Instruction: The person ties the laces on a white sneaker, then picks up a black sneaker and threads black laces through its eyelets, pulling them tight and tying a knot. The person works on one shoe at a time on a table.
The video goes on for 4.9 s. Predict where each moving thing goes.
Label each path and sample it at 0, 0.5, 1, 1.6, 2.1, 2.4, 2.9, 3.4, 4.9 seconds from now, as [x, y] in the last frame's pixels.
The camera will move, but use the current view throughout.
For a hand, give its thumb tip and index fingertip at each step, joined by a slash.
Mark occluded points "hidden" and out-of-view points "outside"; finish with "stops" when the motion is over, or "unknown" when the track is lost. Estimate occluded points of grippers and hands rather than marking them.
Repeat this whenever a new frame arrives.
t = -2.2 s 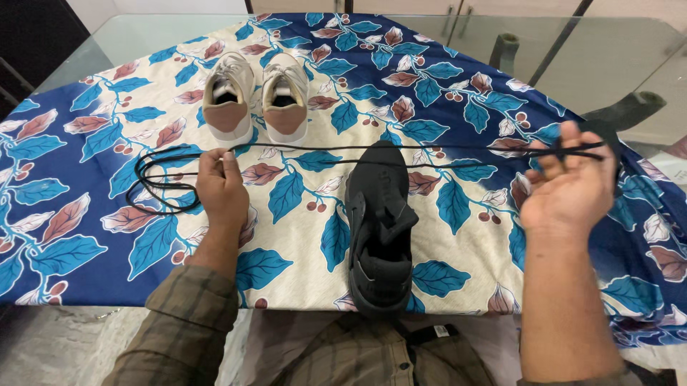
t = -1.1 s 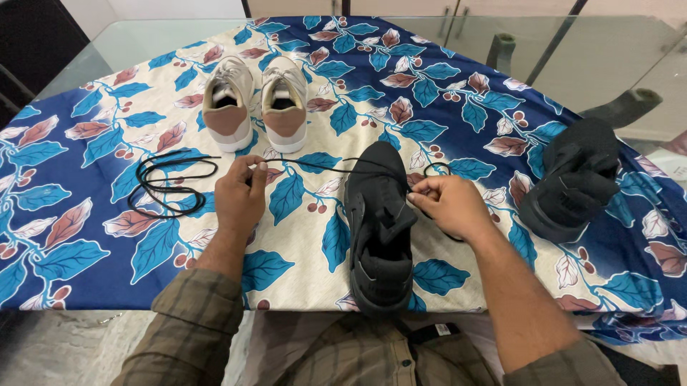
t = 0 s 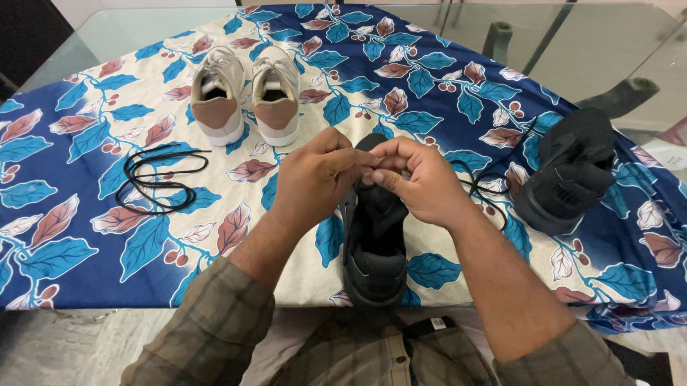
black shoelace: [474, 187] [472, 187] [474, 187] [472, 187] [473, 187] [472, 187] [471, 188] [431, 177] [420, 180]
left hand: [370, 169]/[372, 158] [350, 175]/[342, 180] [341, 188]/[347, 180] [332, 188]/[341, 180] [334, 189]/[341, 181] [334, 188]/[342, 180] [349, 197]/[353, 184] [301, 158]/[308, 162] [344, 193]/[343, 189]
right hand: [370, 174]/[365, 157] [517, 109]/[516, 90] [382, 152]/[377, 133] [361, 192]/[357, 180] [360, 192]/[359, 188] [355, 188]/[357, 184] [365, 184]/[358, 161] [444, 172]/[449, 157] [472, 165]/[489, 157]

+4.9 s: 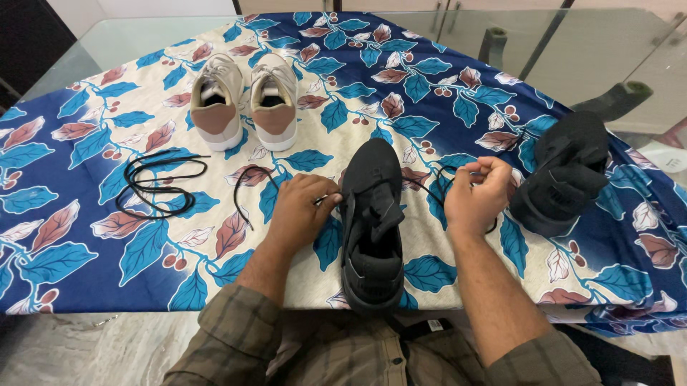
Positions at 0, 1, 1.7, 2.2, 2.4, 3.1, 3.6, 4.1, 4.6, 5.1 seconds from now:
black shoelace: [413, 183] [407, 182] [384, 185] [376, 173] [374, 175] [302, 189] [286, 190] [341, 190] [331, 183] [295, 187]
left hand: [339, 197]/[338, 193] [339, 200]/[332, 195] [283, 177]/[287, 153] [237, 165]/[233, 149] [252, 176]/[227, 165] [396, 188]/[412, 166] [392, 193]/[404, 171] [354, 152]/[351, 149] [305, 153]/[301, 149] [413, 193]/[424, 178]
right hand: [464, 168]/[480, 160] [443, 178]/[444, 171] [439, 193]/[435, 185] [504, 156]/[502, 158] [485, 155]/[485, 159] [418, 183]/[412, 179] [418, 183]/[407, 182] [416, 176]/[420, 178] [417, 179]/[416, 162] [409, 188]/[422, 180]

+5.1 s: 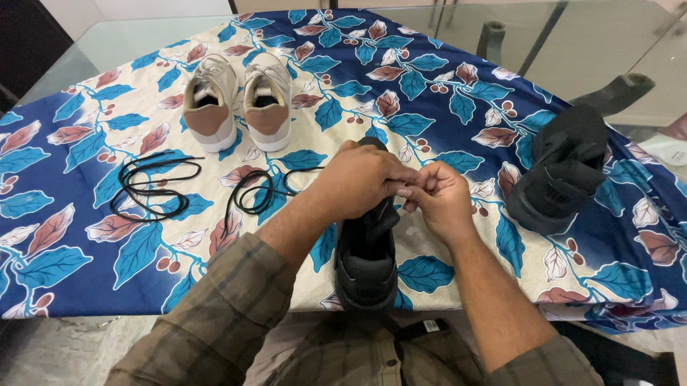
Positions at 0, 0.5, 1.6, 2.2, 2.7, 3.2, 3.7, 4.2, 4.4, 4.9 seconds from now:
black shoelace: [288, 188] [275, 190] [278, 190] [289, 191] [288, 191] [288, 192] [290, 183] [342, 172] [342, 174] [394, 197]
left hand: [406, 192]/[417, 177] [385, 182]/[390, 176] [389, 195]/[386, 189] [393, 204]/[390, 196] [393, 196]/[389, 188] [383, 168]/[385, 162] [352, 210]/[350, 190] [348, 224]/[344, 192] stops
right hand: [403, 187]/[417, 179] [404, 192]/[416, 170] [408, 203]/[408, 194] [410, 198]/[407, 186] [405, 192]/[407, 190] [409, 188]/[409, 192] [399, 194]/[398, 191] [445, 159]/[438, 162] [397, 208]/[400, 197] [543, 143]/[529, 142]

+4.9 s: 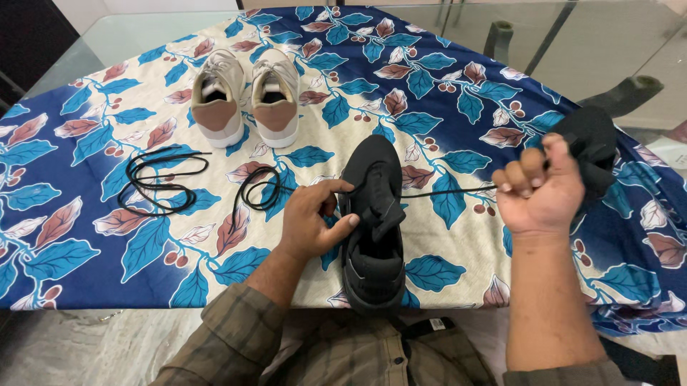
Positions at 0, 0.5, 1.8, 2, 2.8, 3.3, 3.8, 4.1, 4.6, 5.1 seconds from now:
black shoelace: [404, 196] [378, 185] stops
left hand: [355, 220]/[349, 190] [355, 218]/[345, 189] [353, 217]/[343, 189] [352, 218]/[346, 189] [240, 215]/[218, 196] [213, 203]/[211, 201] [133, 203]/[142, 208] [148, 200]/[156, 204] [192, 196]/[192, 197] [207, 200]/[202, 199]
right hand: [556, 144]/[542, 143] [463, 165]/[455, 171] [485, 161]/[479, 171] [479, 162]/[481, 163] [530, 174]/[515, 173] [490, 211]/[492, 199] [468, 220]/[472, 210] [521, 206]/[529, 194] [518, 217]/[487, 226] [444, 224]/[452, 217]

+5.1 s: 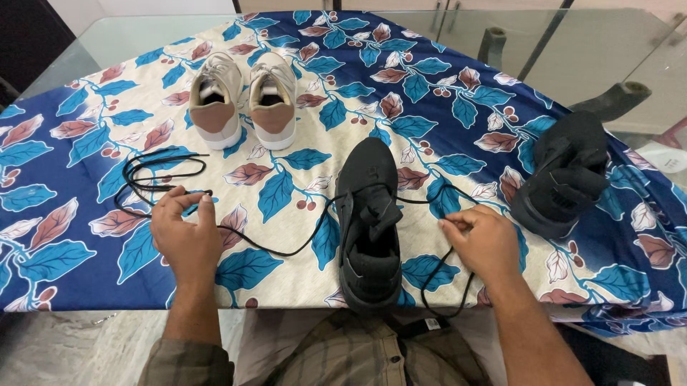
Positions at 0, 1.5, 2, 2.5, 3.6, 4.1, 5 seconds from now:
black shoelace: [374, 184] [348, 191] [345, 197] [347, 193] [358, 193] [342, 196] [322, 199]
left hand: [206, 200]/[201, 199] [329, 207]/[331, 199] [336, 207]/[333, 193] [320, 187]/[319, 189] [309, 188]/[304, 182] [224, 172]/[293, 181] [297, 182]/[266, 150]
right hand: [440, 223]/[448, 217] [364, 198]/[365, 195] [352, 201]/[355, 197] [378, 190]/[376, 174] [483, 162]/[478, 166] [473, 166]/[455, 178] [402, 202]/[403, 195]

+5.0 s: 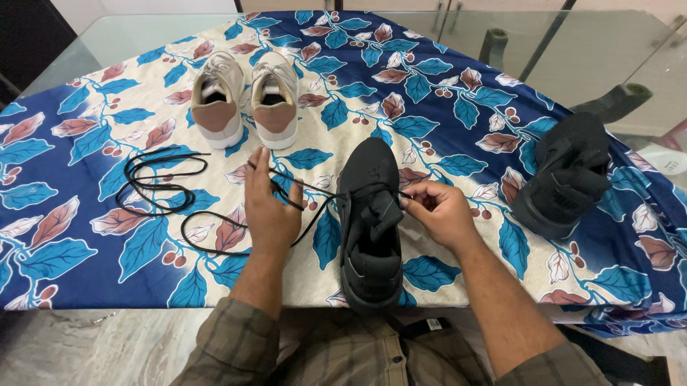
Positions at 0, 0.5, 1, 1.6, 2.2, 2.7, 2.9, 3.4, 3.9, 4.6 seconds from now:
black shoelace: [322, 199] [311, 196] [291, 221] [271, 253] [258, 257] [277, 250] [282, 249] [309, 226] [293, 203] [292, 205]
left hand: [297, 182]/[266, 150] [242, 172]/[260, 179] [261, 198]/[272, 192] [246, 287]/[252, 222] [195, 280]/[222, 233] [250, 234]/[255, 218] [253, 227]/[256, 224] [315, 179]/[317, 176] [389, 185]/[387, 180] [381, 188]/[377, 183]
right hand: [402, 203]/[403, 196] [407, 198]/[410, 185] [404, 210]/[402, 188] [407, 202]/[405, 192] [407, 201]/[405, 192] [402, 203]/[404, 195] [400, 208]/[405, 199] [402, 222]/[405, 208] [403, 232]/[391, 203] [394, 234]/[389, 204]

